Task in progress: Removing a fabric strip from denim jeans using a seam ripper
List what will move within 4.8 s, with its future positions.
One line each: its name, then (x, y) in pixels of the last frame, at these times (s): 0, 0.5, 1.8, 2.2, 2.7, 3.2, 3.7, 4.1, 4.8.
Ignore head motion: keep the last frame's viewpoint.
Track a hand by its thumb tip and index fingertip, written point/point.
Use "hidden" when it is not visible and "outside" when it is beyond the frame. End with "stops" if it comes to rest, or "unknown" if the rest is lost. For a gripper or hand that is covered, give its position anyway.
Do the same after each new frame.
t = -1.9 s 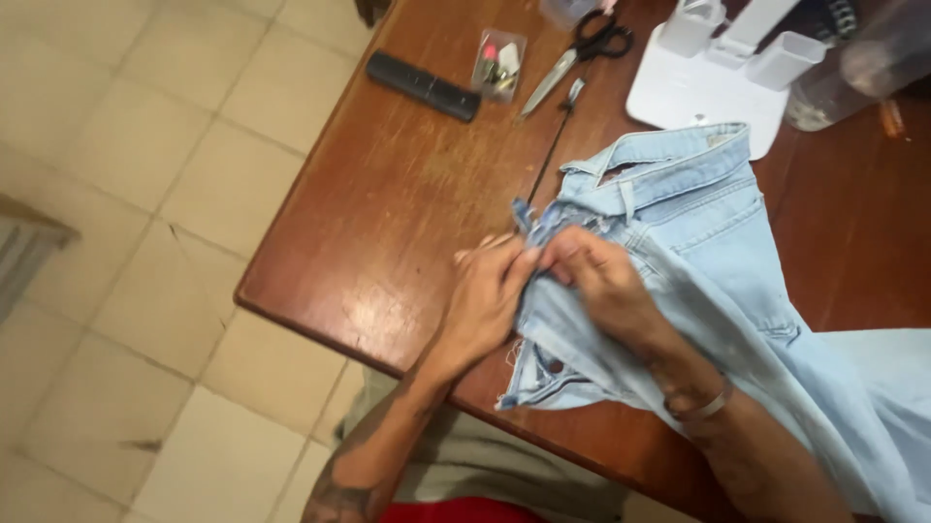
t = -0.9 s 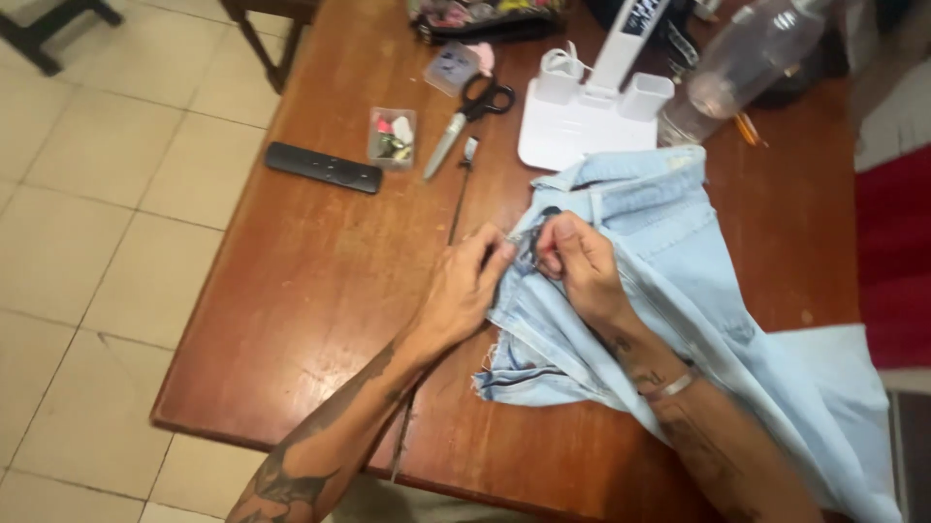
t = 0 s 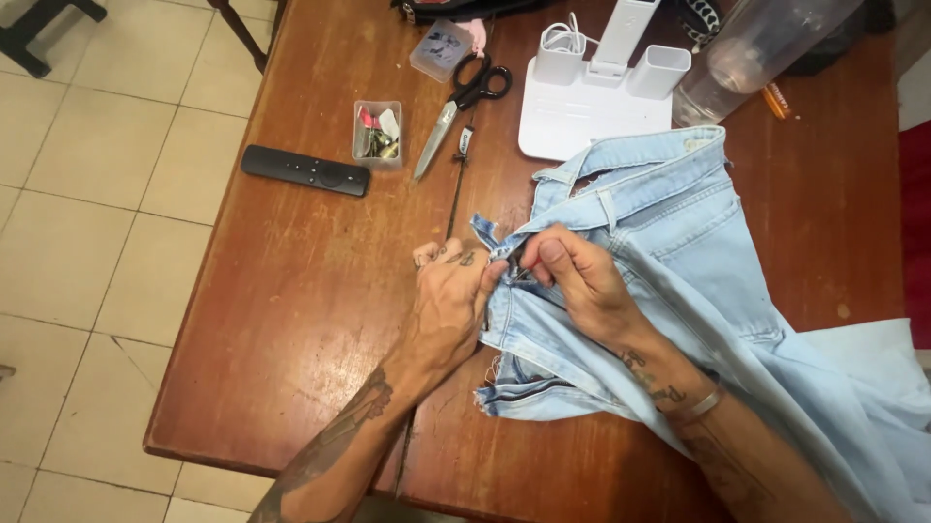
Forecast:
light blue denim jeans: (684, 283) (684, 283) (668, 292) (693, 300) (691, 300) (682, 295) (672, 306) (669, 308) (664, 313)
red seam ripper: hidden hidden hidden (581, 228) (565, 271) (522, 293) (522, 290) (514, 286) (521, 291)
left hand: (506, 259)/(481, 291) (505, 261)/(482, 293) (501, 244)/(483, 283) (515, 274)/(491, 307) (502, 292)/(485, 316) (482, 293)/(478, 320) (485, 294)/(480, 322) stops
right hand: (543, 241)/(522, 262) (545, 238)/(522, 261) (546, 230)/(524, 258) (607, 204)/(576, 219) (564, 264)/(543, 270) (541, 269)/(518, 285) (533, 263)/(514, 284) (526, 258)/(507, 289) (533, 268)/(512, 284)

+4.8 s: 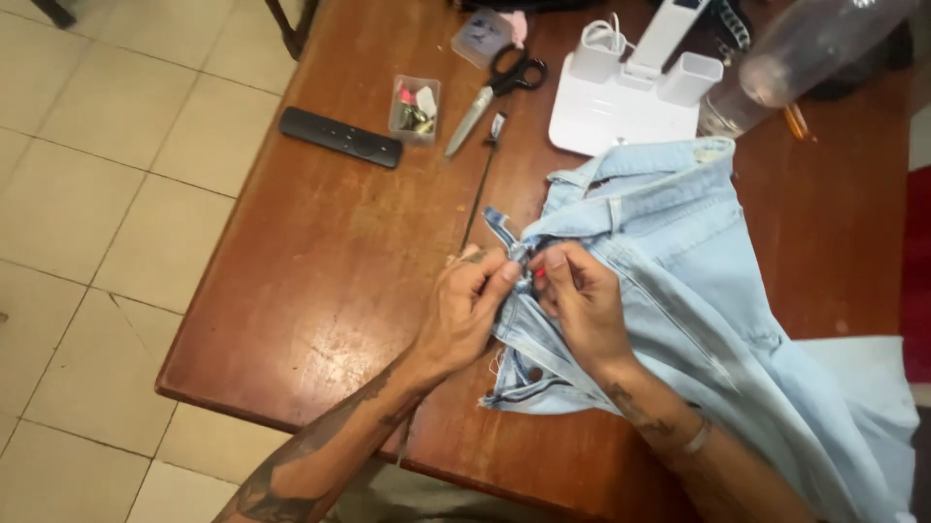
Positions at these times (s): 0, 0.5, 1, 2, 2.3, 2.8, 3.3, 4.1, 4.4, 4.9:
light blue denim jeans: (681, 298) (678, 299) (679, 298) (682, 305) (680, 303) (678, 303) (689, 304) (695, 308) (696, 337) (707, 350)
red seam ripper: (540, 272) (544, 269) (544, 267) (525, 285) (516, 286) (516, 289) (536, 298) (572, 313) (573, 398) (550, 404)
left hand: (514, 265)/(495, 298) (510, 261)/(497, 293) (510, 262)/(496, 295) (515, 265)/(503, 294) (513, 264)/(499, 295) (511, 263)/(501, 292) (499, 253)/(481, 288) (515, 281)/(497, 311) (510, 323)/(486, 296) (517, 348)/(527, 376)
right hand: (554, 250)/(531, 265) (557, 242)/(538, 265) (557, 243)/(537, 266) (532, 263)/(520, 277) (527, 275)/(514, 286) (530, 276)/(512, 290) (594, 232)/(575, 252) (574, 314)/(582, 307) (575, 398)/(581, 395) (547, 406)/(562, 405)

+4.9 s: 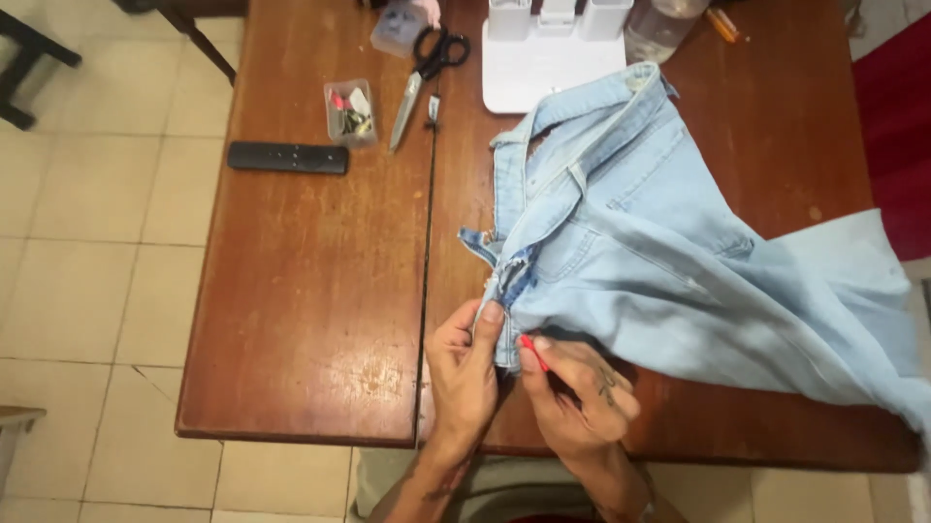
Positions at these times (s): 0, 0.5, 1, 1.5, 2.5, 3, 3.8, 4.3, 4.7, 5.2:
light blue denim jeans: (669, 259) (659, 258) (659, 260) (659, 259) (668, 260) (661, 248) (642, 253) (645, 253) (644, 253) (653, 256)
red seam ripper: (529, 347) (527, 349) (525, 343) (517, 332) (520, 293) (503, 289) (489, 301) (487, 299) (482, 298) (491, 280)
left hand: (492, 305)/(510, 331) (490, 312)/(509, 335) (492, 314)/(509, 340) (490, 311)/(508, 338) (488, 281)/(471, 297) (464, 272)/(457, 288) (450, 275)/(452, 301) (449, 275)/(451, 304) (450, 275)/(454, 302) (446, 280)/(442, 295)
right hand: (527, 350)/(541, 346) (524, 351)/(539, 348) (529, 349)/(534, 357) (517, 338)/(530, 373) (526, 288)/(523, 331) (502, 280)/(510, 324) (493, 303)/(518, 329) (493, 301)/(518, 329) (485, 299)/(510, 326) (494, 283)/(511, 306)

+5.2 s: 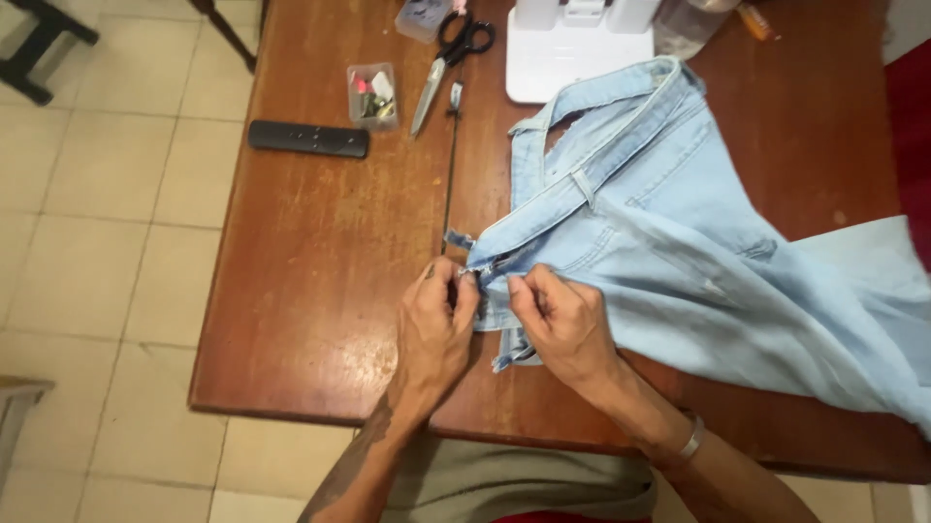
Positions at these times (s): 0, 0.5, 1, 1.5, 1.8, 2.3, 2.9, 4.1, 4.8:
red seam ripper: (511, 278) (502, 294) (492, 291) (506, 297) (501, 297) (514, 270) (522, 271) (506, 294) (505, 295)
left hand: (466, 275)/(461, 290) (460, 270)/(460, 288) (464, 272)/(465, 291) (456, 270)/(461, 287) (457, 272)/(462, 291) (458, 273)/(457, 284) (495, 269)/(477, 295) (460, 284)/(468, 310) (459, 283)/(467, 311)
right hand: (514, 281)/(530, 304) (509, 295)/(528, 320) (498, 291)/(519, 318) (512, 298)/(532, 321) (508, 300)/(528, 322) (518, 279)/(532, 309) (527, 264)/(536, 302) (509, 296)/(532, 314) (508, 296)/(531, 316)

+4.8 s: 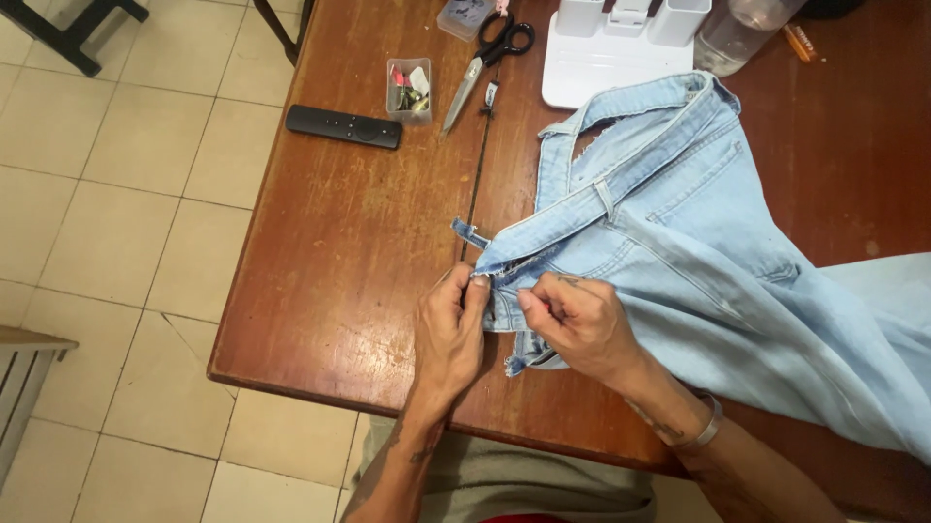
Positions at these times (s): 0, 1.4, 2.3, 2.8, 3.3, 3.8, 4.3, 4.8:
red seam ripper: (519, 292) (517, 299) (502, 295) (518, 294) (510, 300) (528, 273) (539, 272) (517, 302)
left hand: (475, 276)/(481, 305) (470, 281)/(480, 307) (470, 279)/(478, 304) (463, 281)/(476, 306) (464, 281)/(477, 302) (466, 282)/(461, 304) (515, 280)/(471, 290) (474, 295)/(474, 311)
right hand: (523, 294)/(544, 315) (522, 301)/(540, 318) (509, 297)/(524, 315) (523, 296)/(543, 317) (518, 304)/(536, 323) (529, 277)/(548, 302) (551, 264)/(549, 304) (521, 299)/(537, 317)

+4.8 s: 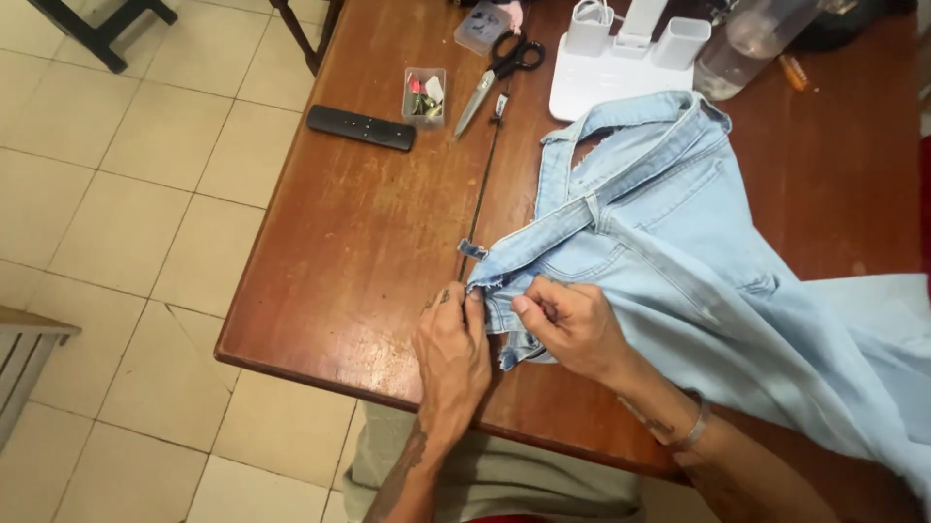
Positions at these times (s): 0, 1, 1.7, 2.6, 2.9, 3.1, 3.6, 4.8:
red seam ripper: (514, 302) (513, 306) (530, 307) (520, 302) (506, 297) (514, 293) (522, 301) (597, 241)
left hand: (473, 293)/(472, 309) (464, 294)/(468, 324) (463, 298)/(467, 324) (459, 295)/(472, 322) (452, 297)/(465, 322) (450, 298)/(463, 320) (449, 297)/(464, 324) (462, 274)/(451, 278)
right hand: (518, 300)/(531, 317) (515, 306)/(532, 323) (515, 301)/(537, 318) (511, 302)/(519, 314) (501, 297)/(516, 313) (514, 288)/(522, 315) (505, 299)/(515, 317) (585, 240)/(578, 246)

